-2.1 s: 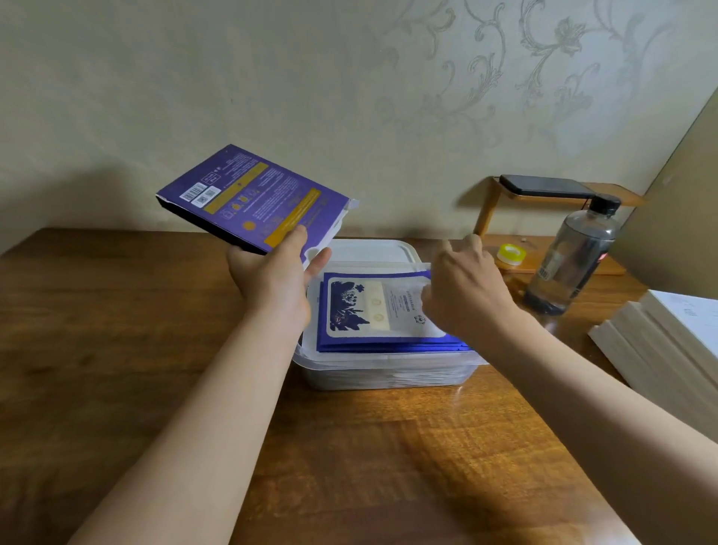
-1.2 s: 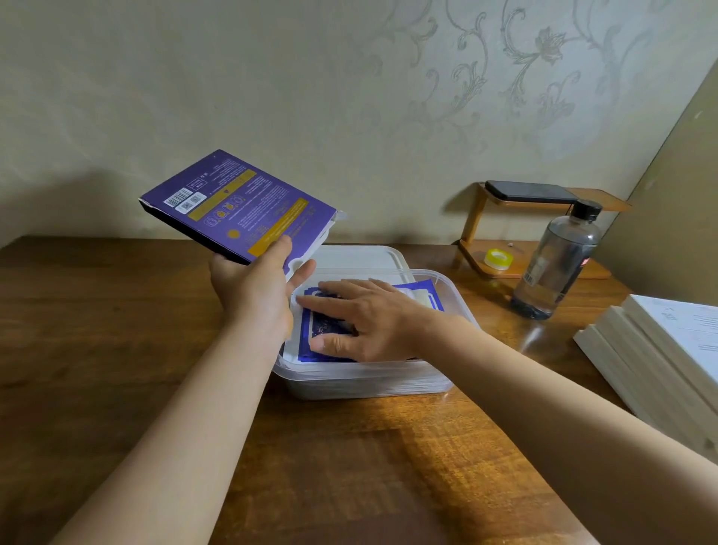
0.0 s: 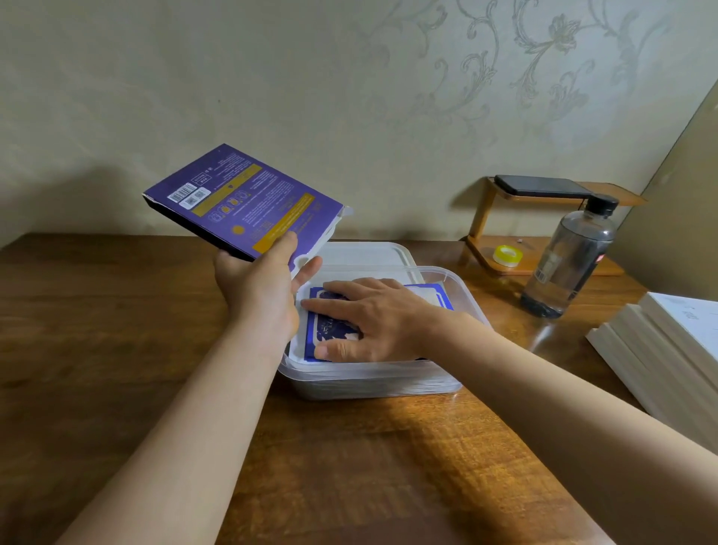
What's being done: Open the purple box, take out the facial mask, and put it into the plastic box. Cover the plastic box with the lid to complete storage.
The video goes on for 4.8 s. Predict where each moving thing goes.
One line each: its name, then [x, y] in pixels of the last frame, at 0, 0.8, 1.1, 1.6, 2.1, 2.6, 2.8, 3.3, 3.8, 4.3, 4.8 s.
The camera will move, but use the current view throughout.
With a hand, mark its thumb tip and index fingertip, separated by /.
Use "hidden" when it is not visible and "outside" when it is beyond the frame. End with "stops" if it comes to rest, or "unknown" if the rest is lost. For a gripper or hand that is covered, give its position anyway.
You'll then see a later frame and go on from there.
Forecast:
purple cardboard box: [246, 203] [246, 204] [247, 202] [494, 204] outside outside [717, 332] [708, 336] [712, 330] stops
left hand: [294, 236]/[264, 224] [295, 235]/[265, 221] [298, 231]/[274, 217] [534, 231]/[540, 244] outside outside outside outside [700, 298]/[704, 312] [347, 240]/[357, 243] [366, 293]/[364, 274]
right hand: [316, 342]/[303, 297] [356, 337]/[336, 291] [364, 301]/[357, 276] [619, 199]/[585, 218] outside outside outside outside outside [478, 244]/[472, 255] [364, 310]/[368, 276]

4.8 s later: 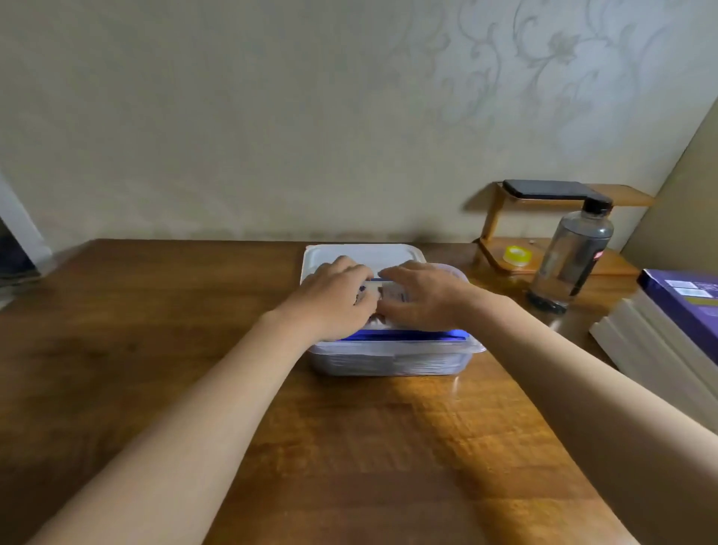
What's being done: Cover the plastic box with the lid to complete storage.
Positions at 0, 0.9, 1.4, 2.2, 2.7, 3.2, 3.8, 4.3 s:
stack of blue facial mask packets: [381, 311] [389, 318] [386, 323] [389, 324] [389, 324] [389, 324] [389, 324] hidden
white plastic lid: [363, 261] [363, 261] [363, 261] [369, 266] [369, 258] [388, 232] [391, 287] [394, 314]
left hand: [375, 285]/[374, 270] [372, 334]/[372, 291] [360, 373]/[369, 309] [316, 245]/[315, 250] [314, 239]/[316, 240] [287, 215]/[294, 219] [294, 266]/[295, 255] [300, 296]/[302, 280]
right hand: [373, 299]/[378, 272] [386, 340]/[383, 283] [396, 354]/[386, 289] [422, 259]/[423, 266] [427, 244]/[425, 252] [480, 212]/[462, 232] [481, 281]/[464, 276] [484, 298]/[471, 293]

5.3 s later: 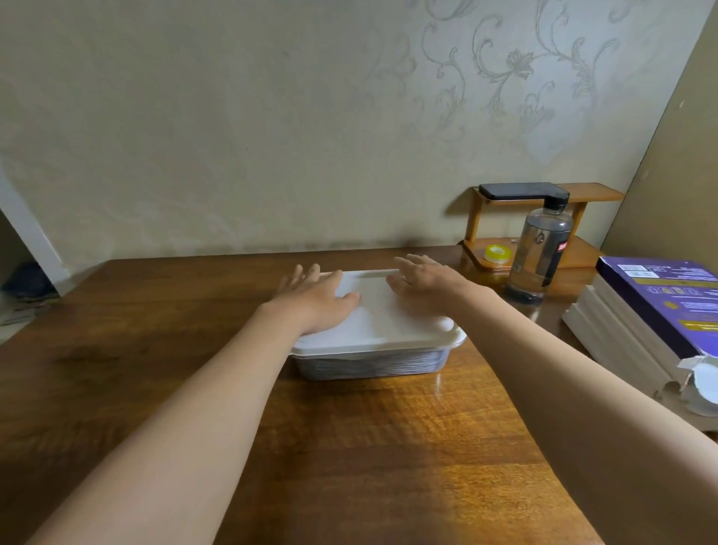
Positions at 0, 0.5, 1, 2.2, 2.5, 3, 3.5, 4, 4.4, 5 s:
left hand: [359, 290]/[340, 267] [349, 283]/[341, 270] [354, 287]/[348, 265] [366, 291]/[368, 271] [363, 304]/[348, 279] [356, 310]/[326, 289] [358, 305]/[323, 273] [351, 284]/[322, 264] [386, 326]/[369, 289] [382, 323]/[370, 290]
right hand: [391, 274]/[397, 262] [404, 272]/[406, 266] [390, 278]/[395, 260] [365, 316]/[377, 278] [378, 293]/[388, 275] [404, 297]/[428, 271] [395, 292]/[419, 262] [396, 282]/[412, 259] [377, 310]/[390, 278] [373, 314]/[382, 281]

